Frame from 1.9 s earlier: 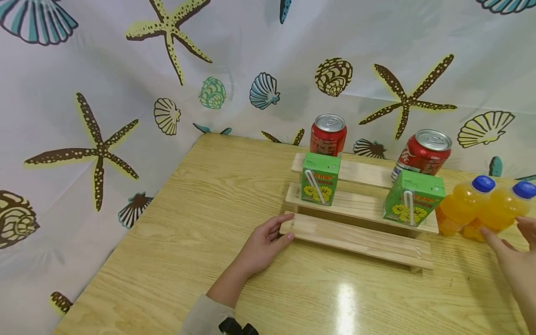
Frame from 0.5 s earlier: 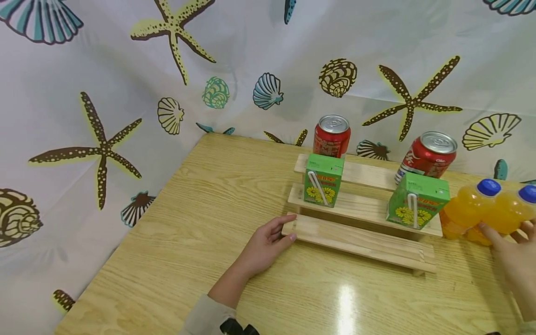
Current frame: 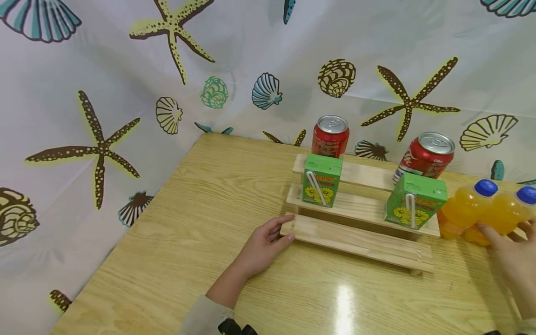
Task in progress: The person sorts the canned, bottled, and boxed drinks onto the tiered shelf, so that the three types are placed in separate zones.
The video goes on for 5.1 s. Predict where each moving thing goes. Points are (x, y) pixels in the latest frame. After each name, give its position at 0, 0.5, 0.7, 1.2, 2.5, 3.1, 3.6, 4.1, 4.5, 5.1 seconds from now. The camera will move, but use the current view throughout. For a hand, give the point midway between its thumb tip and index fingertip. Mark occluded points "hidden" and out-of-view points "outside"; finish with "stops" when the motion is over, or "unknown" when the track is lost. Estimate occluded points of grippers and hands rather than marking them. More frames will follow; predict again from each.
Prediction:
orange soda bottle with blue cap: (502, 214) (506, 218) (509, 221) (511, 226) (508, 239) (499, 244) (497, 248) (490, 250) (475, 248) (444, 243)
right hand: (464, 209) (469, 214) (473, 215) (477, 219) (481, 230) (468, 231) (459, 235) (451, 238) (436, 235) (406, 231)

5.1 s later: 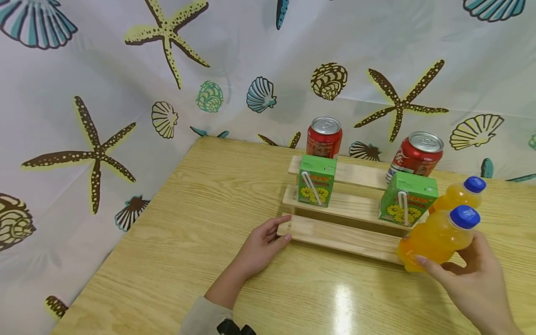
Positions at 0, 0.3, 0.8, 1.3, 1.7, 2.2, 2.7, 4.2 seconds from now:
orange soda bottle with blue cap: (436, 239) (423, 238) (398, 237) (382, 233) (371, 228) (355, 226) (339, 221) (317, 215)
right hand: (399, 229) (388, 229) (367, 231) (352, 226) (344, 223) (330, 221) (316, 218) (296, 211)

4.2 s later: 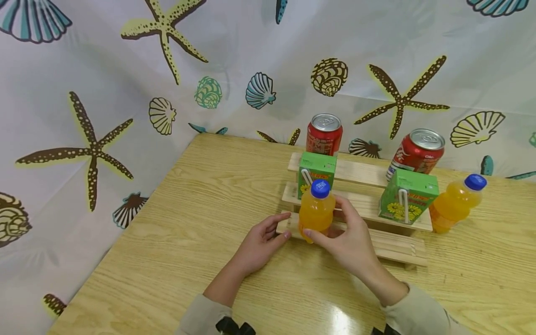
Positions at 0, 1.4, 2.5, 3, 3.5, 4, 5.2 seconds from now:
right hand: (295, 208) (319, 220) (341, 231) (359, 237) (366, 241) (374, 244) (394, 241)

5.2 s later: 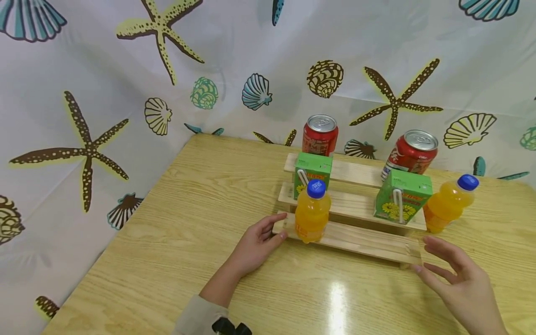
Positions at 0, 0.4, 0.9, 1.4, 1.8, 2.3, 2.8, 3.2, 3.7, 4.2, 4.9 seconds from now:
right hand: (389, 241) (396, 238) (401, 237) (404, 235) (407, 232) (407, 228) (413, 224) (413, 220) (412, 214) (415, 212) (417, 209)

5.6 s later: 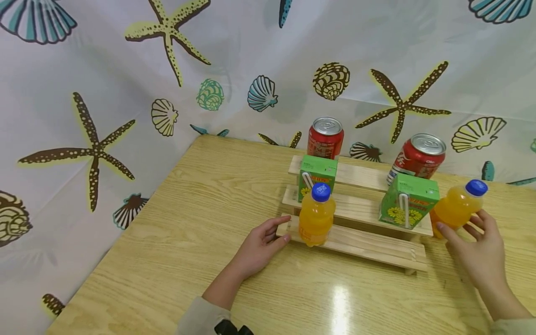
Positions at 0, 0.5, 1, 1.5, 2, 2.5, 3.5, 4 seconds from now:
orange soda bottle with blue cap: (456, 208) (456, 208) (456, 208) (456, 208) (462, 211) (466, 219) (473, 240) (462, 248)
right hand: (423, 209) (421, 205) (420, 205) (419, 203) (423, 205) (427, 212) (437, 229) (427, 235)

